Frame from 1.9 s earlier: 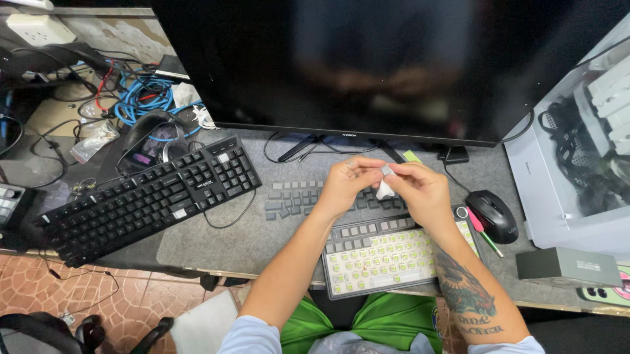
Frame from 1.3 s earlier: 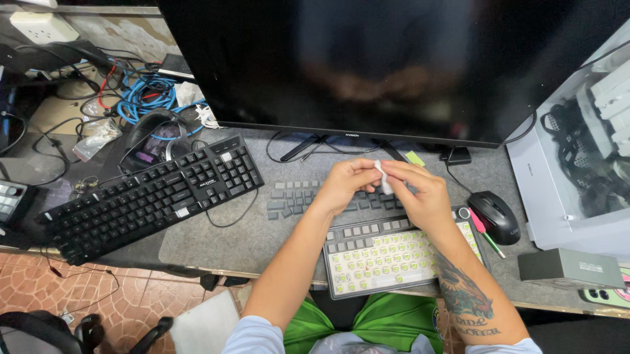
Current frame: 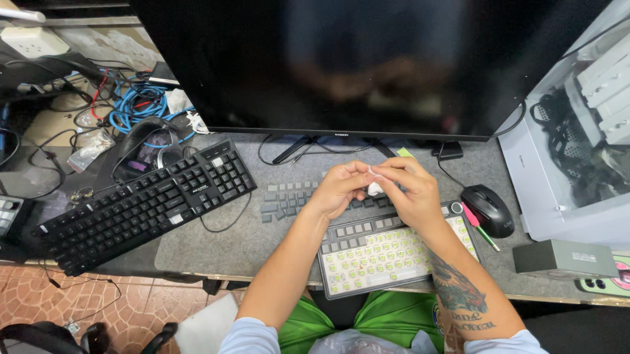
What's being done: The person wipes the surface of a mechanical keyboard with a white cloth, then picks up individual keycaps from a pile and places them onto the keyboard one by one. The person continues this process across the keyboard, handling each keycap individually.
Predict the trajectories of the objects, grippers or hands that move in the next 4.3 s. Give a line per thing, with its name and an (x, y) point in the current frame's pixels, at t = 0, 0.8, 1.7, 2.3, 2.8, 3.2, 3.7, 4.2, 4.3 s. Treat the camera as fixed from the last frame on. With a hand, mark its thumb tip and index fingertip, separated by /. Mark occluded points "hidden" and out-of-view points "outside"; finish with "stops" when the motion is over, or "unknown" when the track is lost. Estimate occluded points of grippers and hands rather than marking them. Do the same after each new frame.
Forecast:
white cloth: (374, 187) (380, 173) (391, 178) (387, 190) (382, 186) (382, 187) (384, 183) (397, 191) (395, 186)
grey keycap: (374, 170) (378, 167) (382, 169) (371, 189) (371, 243) hidden hidden hidden hidden
left hand: (370, 175)/(372, 174) (369, 172)/(378, 169) (373, 179)/(375, 168) (370, 193)/(367, 184) (376, 242)/(373, 236) (377, 239)/(375, 235) (399, 264)/(388, 227) (376, 297)/(383, 225) (372, 294)/(374, 221)
right hand: (379, 179)/(376, 167) (383, 175)/(385, 160) (386, 176)/(389, 166) (379, 195)/(377, 184) (374, 191)/(374, 182) (374, 190)/(374, 182) (376, 186)/(377, 177) (387, 194)/(387, 181) (387, 192)/(383, 175)

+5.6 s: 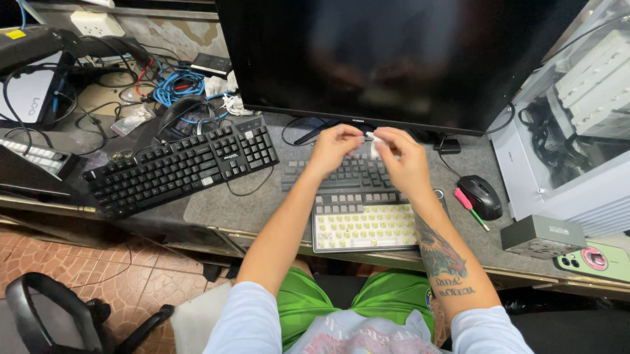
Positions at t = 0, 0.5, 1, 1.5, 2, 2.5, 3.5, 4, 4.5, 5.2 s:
white cloth: (375, 145) (374, 187) (372, 204) (373, 203) (374, 200) (371, 204) (373, 206) (375, 209) stops
grey keycap: (365, 138) (369, 186) (366, 192) (370, 197) (369, 201) (367, 204) (371, 213) (372, 213) hidden hidden
left hand: (359, 141)/(359, 136) (364, 189)/(366, 183) (361, 202)/(363, 193) (366, 210)/(369, 204) (370, 217)/(374, 205) (365, 213)/(368, 200) (365, 216)/(365, 209) (368, 217)/(367, 209) stops
right hand: (379, 144)/(378, 133) (381, 195)/(379, 181) (376, 208)/(375, 193) (377, 209)/(378, 197) (377, 210)/(379, 200) (374, 215)/(374, 196) (381, 212)/(380, 203) (379, 216)/(381, 204) (382, 213)/(386, 208) (382, 215)/(384, 209)

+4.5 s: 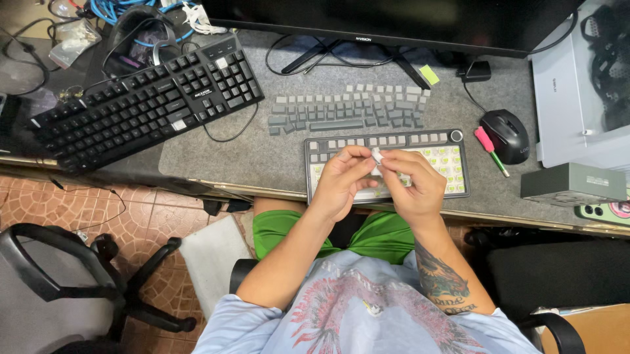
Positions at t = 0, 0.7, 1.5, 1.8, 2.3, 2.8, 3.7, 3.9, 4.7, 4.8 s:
white cloth: (377, 161) (376, 165) (378, 162) (381, 161) (393, 163) (397, 169) (384, 132) (372, 99) (377, 61) (383, 66)
grey keycap: hidden hidden (372, 159) (376, 159) (360, 146) hidden hidden (362, 146) stops
grey keycap: (349, 88) (349, 88) (349, 88) (349, 88) (349, 88) (349, 88) (349, 88) (349, 81) (350, 53) (356, 66)
left hand: (366, 163)/(367, 156) (368, 165)/(366, 159) (367, 162)/(371, 152) (373, 170)/(376, 154) (360, 154)/(365, 143) (368, 158)/(370, 155) (357, 148)/(363, 138) (340, 90)/(338, 84) (347, 60)/(344, 54) (359, 76)/(355, 67)
right hand: (382, 165)/(388, 160) (381, 167)/(385, 161) (380, 168)/(387, 160) (384, 167)/(391, 159) (398, 164)/(402, 157) (402, 168)/(405, 161) (378, 132)/(382, 119) (365, 101)/(370, 88) (373, 67)/(380, 51) (380, 73)/(384, 55)

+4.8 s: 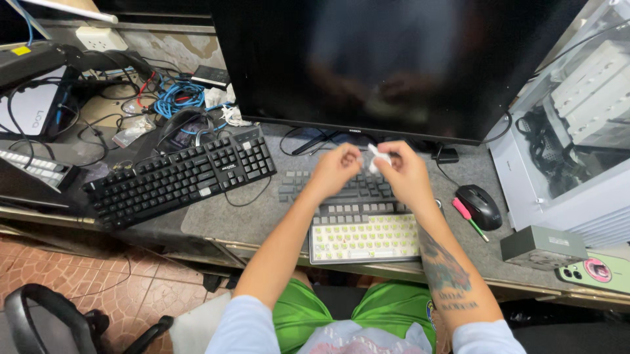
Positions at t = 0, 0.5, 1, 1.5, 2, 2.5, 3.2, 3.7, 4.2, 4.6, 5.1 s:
white cloth: (379, 157) (374, 217) (380, 226) (381, 226) (392, 212) (364, 224) (368, 228) (372, 234) (374, 235) (373, 232) (379, 231)
grey keycap: (358, 157) (367, 210) (375, 223) (377, 224) (372, 232) hidden hidden (374, 228) hidden hidden hidden
left hand: (361, 165)/(358, 158) (368, 218)/(372, 210) (369, 231)/(370, 222) (372, 233)/(372, 224) (372, 238)/(370, 228) (365, 229)/(365, 221) (364, 229)/(363, 224) (367, 232)/(373, 229) (365, 234)/(370, 232) (365, 234)/(370, 230) (369, 238)/(373, 222)
right hand: (377, 162)/(379, 150) (382, 221)/(382, 208) (386, 227)/(382, 220) (388, 230)/(388, 217) (404, 221)/(402, 213) (372, 240)/(370, 225) (371, 235)/(373, 225) (378, 234)/(379, 225) (379, 238)/(380, 228) (378, 234)/(378, 223) (382, 237)/(383, 223)

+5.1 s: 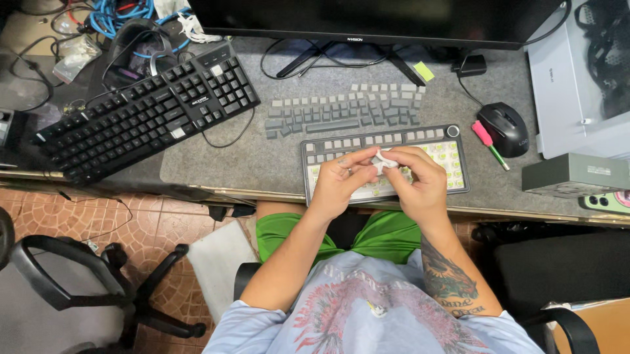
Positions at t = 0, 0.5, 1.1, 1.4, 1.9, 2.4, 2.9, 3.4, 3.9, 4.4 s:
white cloth: (382, 162) (405, 164) (413, 166) (413, 168) (412, 149) (372, 74) (386, 74) (377, 150) (378, 157) (387, 155)
grey keycap: hidden (371, 158) (374, 150) (373, 149) (372, 147) (370, 145) (370, 145) hidden hidden hidden
grey keycap: (354, 88) (354, 88) (354, 88) (354, 88) (354, 88) (352, 77) (349, 66) hidden hidden hidden
left hand: (371, 169)/(376, 150) (371, 169)/(367, 154) (373, 156)/(372, 147) (372, 154)/(372, 151) (371, 155)/(375, 149) (349, 79)/(352, 75) (346, 72)/(348, 61) (369, 153)/(378, 139) (374, 160)/(375, 147) (375, 159)/(382, 143)
right hand: (386, 168)/(387, 152) (407, 168)/(411, 155) (416, 169)/(418, 157) (414, 171)/(417, 158) (413, 153)/(416, 140) (370, 78)/(375, 61) (383, 83)/(390, 63) (387, 158)/(382, 138) (386, 172)/(383, 150) (387, 160)/(389, 147)

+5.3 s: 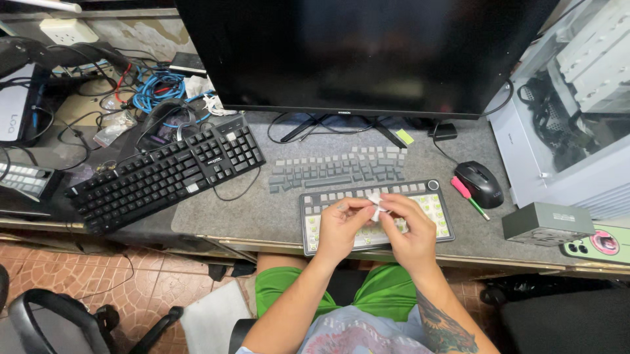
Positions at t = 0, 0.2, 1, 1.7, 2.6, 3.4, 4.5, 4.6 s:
white cloth: (376, 205) (375, 210) (373, 201) (370, 214) (378, 206) (381, 212) (403, 205) (407, 205)
left hand: (369, 211)/(371, 205) (367, 209)/(371, 198) (364, 209)/(373, 202) (363, 213)/(370, 207) (368, 216)/(373, 199) (368, 212)/(374, 201) (360, 198)/(356, 187) (361, 192)/(357, 180)
right hand: (381, 215)/(383, 198) (377, 219)/(376, 201) (380, 216)/(376, 206) (375, 216)/(378, 207) (381, 208)/(379, 199) (387, 216)/(390, 205) (406, 212)/(415, 205) (409, 212)/(418, 206)

